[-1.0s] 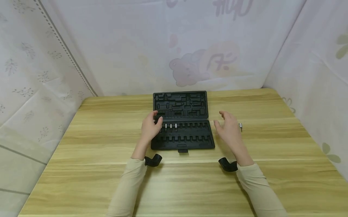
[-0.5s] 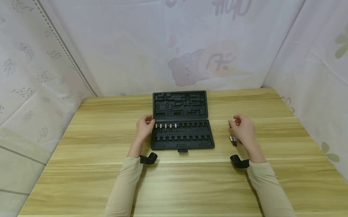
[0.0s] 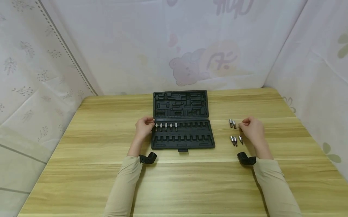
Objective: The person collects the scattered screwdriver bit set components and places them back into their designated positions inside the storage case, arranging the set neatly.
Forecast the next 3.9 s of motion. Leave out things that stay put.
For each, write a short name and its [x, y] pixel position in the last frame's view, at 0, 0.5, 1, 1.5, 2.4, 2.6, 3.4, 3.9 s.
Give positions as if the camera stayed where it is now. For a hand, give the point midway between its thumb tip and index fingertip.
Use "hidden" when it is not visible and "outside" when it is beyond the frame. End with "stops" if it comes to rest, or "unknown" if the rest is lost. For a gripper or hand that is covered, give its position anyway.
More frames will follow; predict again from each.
small silver screwdriver bit socket: [241, 127] [241, 128] [239, 127] [238, 127] [223, 125] [218, 125] [199, 124] [192, 124]
right hand: [249, 124] [249, 126] [248, 129] [244, 127] [230, 126] [225, 127] [206, 126] [199, 125]

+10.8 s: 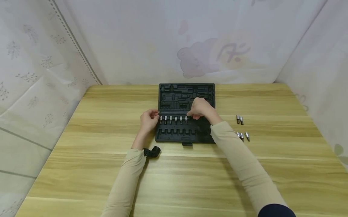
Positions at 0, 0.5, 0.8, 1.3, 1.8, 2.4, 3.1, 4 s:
right hand: [196, 116] [205, 113] [209, 111] [221, 110] [238, 111] [250, 118] [249, 121] [246, 118]

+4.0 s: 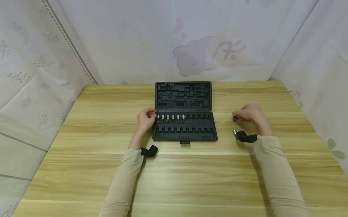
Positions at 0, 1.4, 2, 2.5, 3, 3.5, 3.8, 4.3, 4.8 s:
silver socket with dark bit: [235, 116] [205, 115] [196, 115] [190, 117] stops
right hand: [242, 115] [211, 114] [202, 115] [196, 117] [196, 116] [197, 116] [197, 116] [197, 112] [200, 113]

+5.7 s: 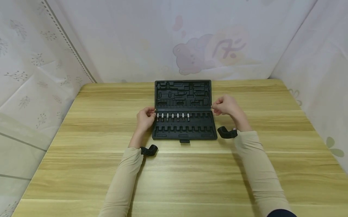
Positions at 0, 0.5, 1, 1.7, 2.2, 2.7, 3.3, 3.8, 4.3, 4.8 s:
silver socket with dark bit: [234, 115] [234, 115] [234, 115] [234, 116] [233, 116] [225, 115] [211, 113] [202, 114] [195, 116] [194, 117]
right hand: [220, 107] [232, 108] [241, 111] [241, 114] [240, 115] [231, 113] [218, 112] [207, 113] [201, 115] [201, 116]

